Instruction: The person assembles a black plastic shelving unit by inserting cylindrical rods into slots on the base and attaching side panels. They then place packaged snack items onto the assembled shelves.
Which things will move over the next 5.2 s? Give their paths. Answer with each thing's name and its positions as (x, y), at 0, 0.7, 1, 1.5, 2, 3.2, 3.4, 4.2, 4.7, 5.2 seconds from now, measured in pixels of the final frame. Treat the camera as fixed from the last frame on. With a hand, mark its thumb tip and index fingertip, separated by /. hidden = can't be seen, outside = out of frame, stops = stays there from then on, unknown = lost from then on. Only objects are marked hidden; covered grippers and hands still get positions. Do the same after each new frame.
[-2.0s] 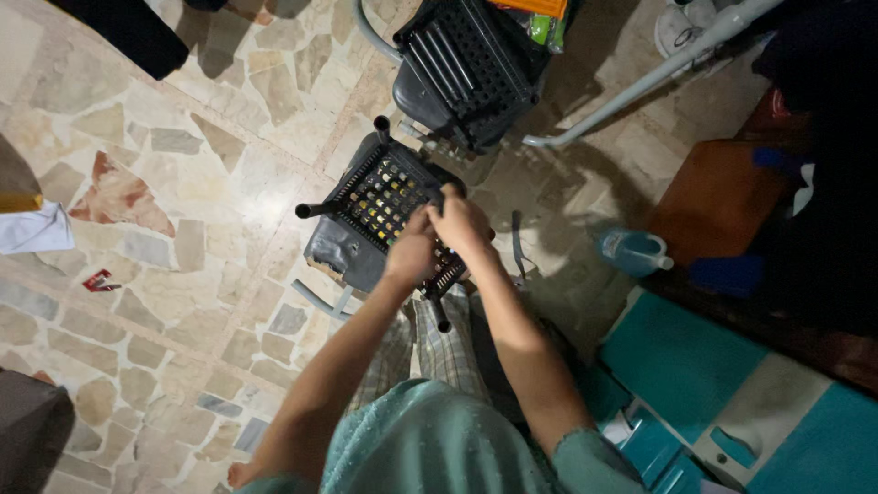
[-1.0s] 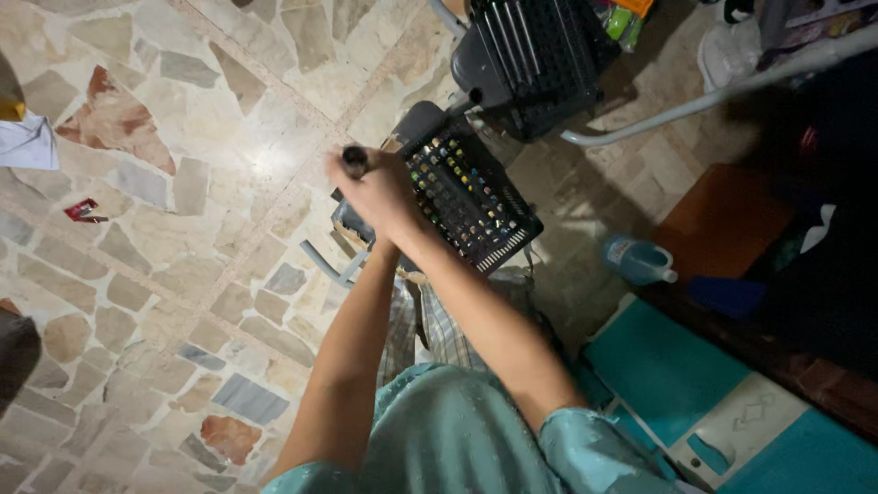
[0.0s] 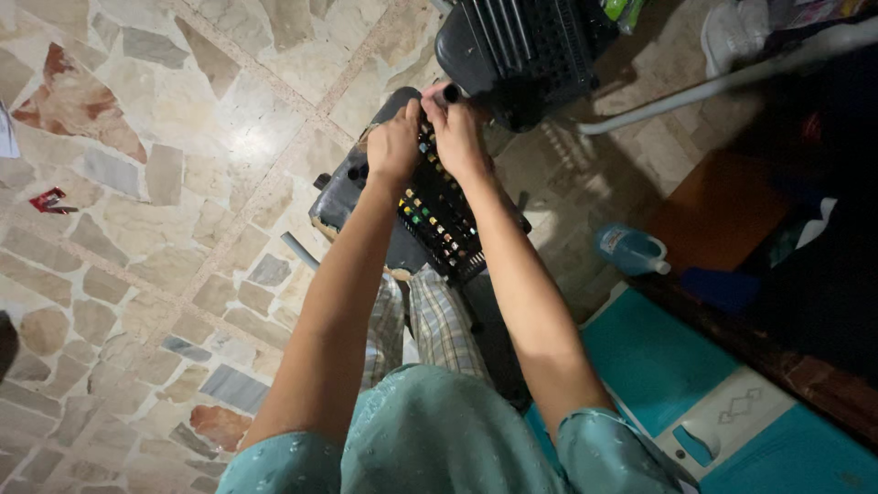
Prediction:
black perforated shelf tray: (442, 206) (435, 212) (435, 211) (432, 212) (438, 196) (472, 189) (471, 187) (480, 191) (483, 191) (474, 195)
black plastic rod: (447, 96) (440, 130) (456, 110) (457, 90) (450, 175) (495, 166) stops
black plastic rod: (466, 310) (466, 310) (466, 310) (466, 310) (466, 310) (526, 296) (523, 302) (512, 213) (486, 209) (486, 209)
left hand: (412, 123)/(414, 110) (413, 128)/(416, 118) (411, 132)/(416, 120) (405, 133)/(407, 120) (391, 173)/(378, 130) (484, 261)/(458, 251) (482, 259)/(458, 252) (480, 252)/(446, 235) (556, 250)/(555, 229) (546, 242)/(552, 232)
right hand: (425, 98)/(428, 93) (421, 119)/(429, 120) (429, 93)/(436, 106) (441, 64)/(454, 97) (443, 166)/(447, 146) (510, 283)/(514, 292) (509, 279)/(512, 288) (507, 223)/(524, 204) (544, 232)/(556, 216) (539, 226)/(547, 215)

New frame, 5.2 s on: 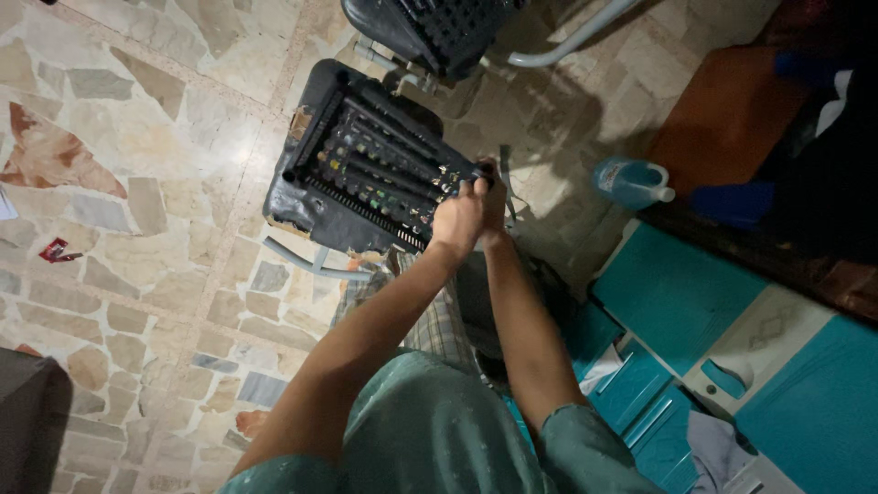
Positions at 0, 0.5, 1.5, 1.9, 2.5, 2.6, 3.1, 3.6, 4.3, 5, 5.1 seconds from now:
black perforated shelf tray: (387, 165) (387, 171) (373, 173) (351, 186) (343, 180) (342, 184) (344, 178) (348, 193) (341, 181) (380, 3) outside
left hand: (471, 200)/(475, 189) (421, 256)/(397, 249) (304, 208)/(271, 185) (261, 203)/(251, 177) (258, 200)/(249, 180) (258, 209)/(246, 181) (288, 112)/(267, 98) (272, 139)/(275, 102) (269, 132)/(238, 100) outside outside
right hand: (468, 183)/(475, 170) (425, 231)/(406, 238) (477, 232)/(478, 231) (268, 229)/(270, 206) (256, 219)/(248, 204) (256, 227)/(251, 207) (341, 84)/(324, 73) (316, 106)/(300, 104) (346, 129)/(353, 119) (453, 87)/(459, 86) (447, 71)/(456, 72)

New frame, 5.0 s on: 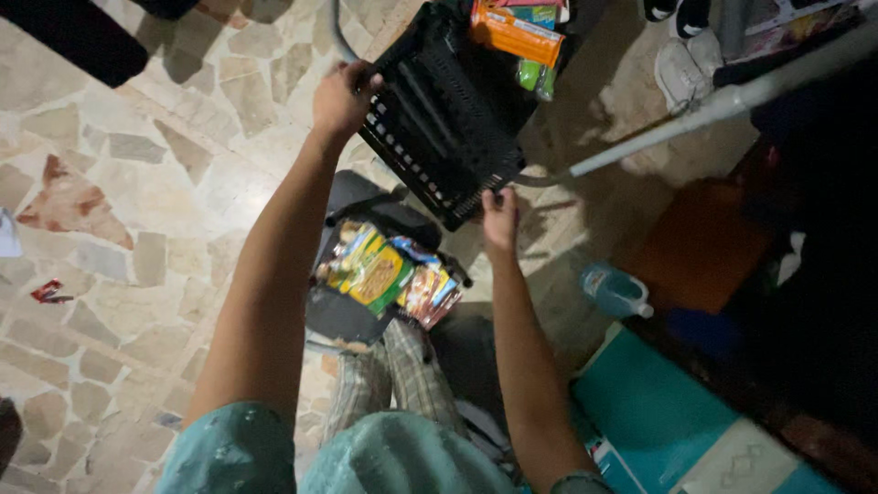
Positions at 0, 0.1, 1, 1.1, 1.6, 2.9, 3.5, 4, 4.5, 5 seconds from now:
black perforated shelf tray: (439, 126) (442, 119) (455, 97) stops
yellow and green snack bag: (370, 269) (370, 269) (370, 269) (370, 269) (379, 246) (408, 227) (561, 25) outside (562, 11) hidden
left hand: (379, 78)/(370, 68) (375, 66)/(373, 58) (376, 121)/(364, 96) (377, 200)/(380, 183) (375, 284)/(378, 271) (397, 282)/(397, 264) (475, 189)/(476, 179) (474, 182)/(476, 172) (440, 213)/(448, 184) (373, 273)/(384, 256)
right hand: (487, 192)/(492, 191) (483, 178)/(490, 180) (447, 204)/(450, 192) (419, 227)/(420, 220) (395, 256)/(427, 259) (431, 228)/(425, 224) (576, 53)/(567, 50) (554, 26)/(553, 22) (571, 141)/(578, 133) (510, 296)/(525, 288)

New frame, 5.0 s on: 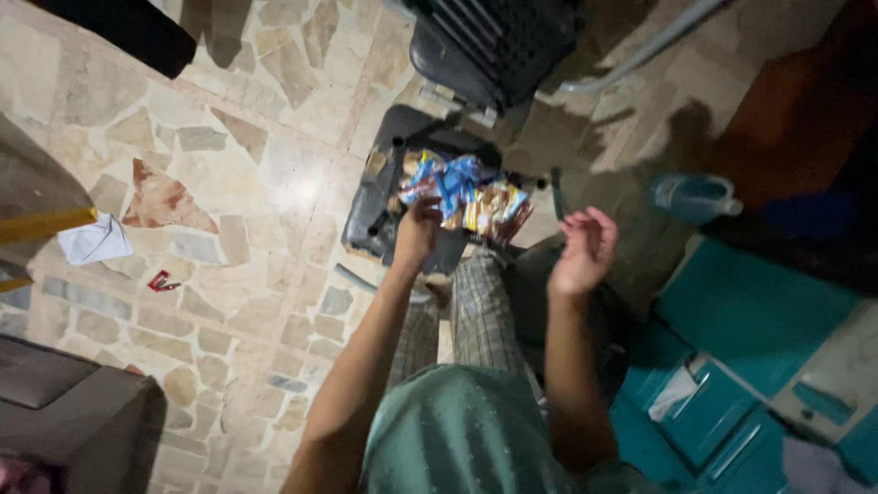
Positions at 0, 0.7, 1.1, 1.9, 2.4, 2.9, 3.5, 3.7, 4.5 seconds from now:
black perforated shelf tray: (497, 34) (497, 34) (497, 34) (497, 34) (497, 34) (497, 34) (513, 57) (512, 65) (503, 105)
black perforated shelf tray: (453, 192) (449, 220) (445, 227) (440, 243) (439, 250) (425, 254) (421, 240) (419, 239) (413, 255)
brown Energen sachet strip: (499, 211) (488, 237) (489, 240) (480, 254) (462, 158) (449, 155) (448, 143) stops
blue snack packets: (449, 182) (449, 182) (449, 182) (447, 213) (403, 250) (389, 250) (401, 240) (401, 240) (416, 242)
left hand: (428, 224)/(436, 205) (428, 207)/(390, 180) (417, 238)/(392, 211) (425, 250)/(385, 216) (441, 233)/(405, 201) (438, 226)/(397, 198) (463, 205)/(419, 167) (455, 192)/(416, 157) (406, 246)/(372, 234)
right hand: (576, 224)/(591, 213) (493, 228)/(534, 223) (486, 237)/(505, 227) (476, 262)/(504, 243) (477, 163)/(482, 155) (461, 166)/(481, 163) (532, 125)/(545, 132) (539, 131)/(544, 138) (425, 248)/(448, 234)

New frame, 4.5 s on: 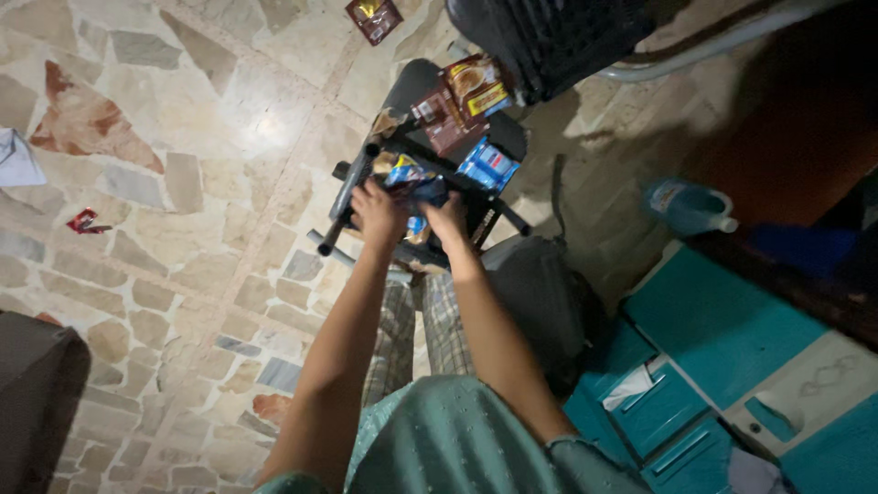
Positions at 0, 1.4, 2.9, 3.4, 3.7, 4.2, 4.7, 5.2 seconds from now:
black perforated shelf tray: (428, 213) (428, 213) (428, 213) (428, 213) (428, 213) (422, 204) (417, 196) (429, 200)
black plastic rod: (333, 236) (333, 236) (333, 236) (333, 236) (333, 236) (333, 236) (333, 236) (318, 251)
blue snack packets: (423, 195) (461, 150) (478, 145) stops
clear cookie packet: hidden (378, 185) (427, 176) (450, 126) stops
clear cookie packet: hidden (366, 223) (366, 223) (362, 219) (376, 206) (429, 149) (451, 135) (451, 135)
left hand: (404, 197)/(367, 179) (419, 175)/(413, 145) (429, 201)/(417, 168) (452, 149)/(432, 105) (414, 237)/(421, 215) (361, 236)/(355, 236) (352, 232)/(342, 207) (359, 231)/(351, 219)
right hand: (420, 202)/(446, 190) (467, 158)/(497, 136) (399, 223)/(420, 212) (367, 239)/(371, 208) (374, 223)/(384, 211) (427, 162)/(432, 146) (398, 194)/(387, 159) (315, 237)/(321, 236)

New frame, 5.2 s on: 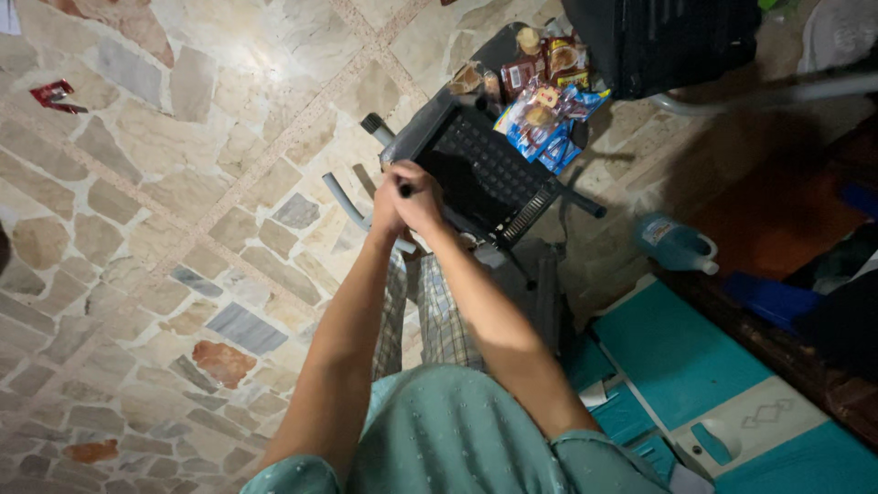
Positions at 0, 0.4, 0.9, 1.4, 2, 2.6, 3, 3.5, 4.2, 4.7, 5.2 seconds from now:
black perforated shelf tray: (480, 176) (468, 179) (467, 179) (474, 190) (467, 200) (462, 196) (477, 175) (498, 186) (477, 180) (490, 177) (461, 170)
black plastic rod: (405, 188) (441, 191) (486, 198) hidden hidden hidden hidden (491, 185) stops
black plastic rod: (472, 103) (472, 103) (472, 103) (463, 121) (467, 147) (467, 197) (472, 171) (486, 160) stops
black plastic rod: (582, 202) (582, 202) (582, 202) (582, 202) (582, 202) (582, 202) (582, 202) (582, 220) (582, 259) (519, 235) (462, 203)
black plastic rod: (519, 268) (519, 268) (519, 268) (519, 268) (519, 268) (519, 268) (519, 268) (519, 268) (519, 268) (519, 268) (501, 280)
left hand: (411, 185)/(404, 172) (399, 188)/(393, 172) (410, 168)/(402, 155) (427, 139)/(424, 126) (427, 152)/(427, 143) (421, 151)/(419, 142) (426, 145)/(415, 117) (535, 242)/(549, 221) (544, 210)/(547, 204) (511, 212)/(517, 197) (481, 239)/(465, 233)
right hand: (388, 175)/(392, 176) (431, 172)/(427, 179) (494, 174)/(505, 157) (442, 132)/(467, 96) (447, 146)/(452, 142) (453, 201)/(466, 194) (483, 225)/(499, 203) (562, 223)/(582, 213) (570, 252)/(578, 255) (531, 246)/(541, 226) (512, 259)/(493, 265)

